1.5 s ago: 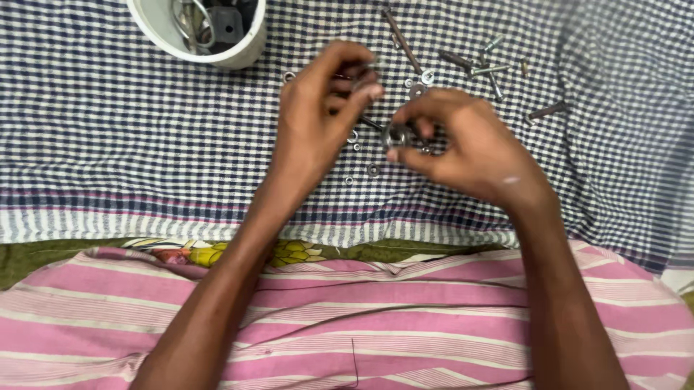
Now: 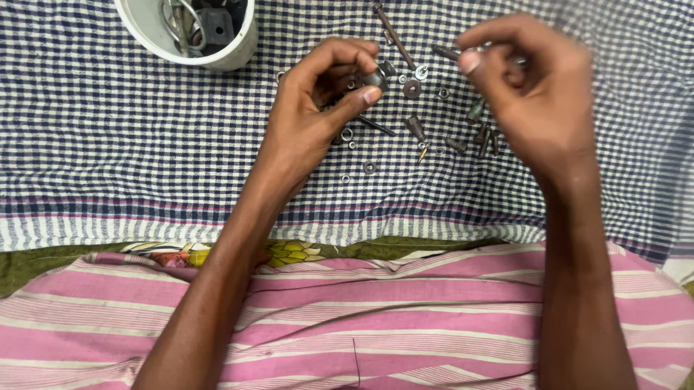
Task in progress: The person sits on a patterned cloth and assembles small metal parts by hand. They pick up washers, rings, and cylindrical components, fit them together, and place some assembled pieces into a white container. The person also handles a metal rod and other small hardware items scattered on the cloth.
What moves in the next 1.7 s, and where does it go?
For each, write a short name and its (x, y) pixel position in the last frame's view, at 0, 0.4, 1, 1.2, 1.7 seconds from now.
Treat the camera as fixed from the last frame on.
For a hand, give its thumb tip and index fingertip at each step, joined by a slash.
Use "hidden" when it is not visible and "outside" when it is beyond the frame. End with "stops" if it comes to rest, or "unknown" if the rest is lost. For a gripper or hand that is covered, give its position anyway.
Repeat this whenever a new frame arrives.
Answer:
metal roller assembly with bracket: (376, 76) (375, 70) (335, 51) (331, 50) (327, 60)
left hand: (379, 95)/(373, 77) (371, 82)/(365, 56) (342, 59)/(339, 42) (332, 54)/(331, 36) (316, 48)/(315, 33)
right hand: (465, 63)/(463, 48) (396, 105)/(398, 68) (442, 89)/(436, 81) (451, 79)/(448, 75) (580, 32)/(550, 39)

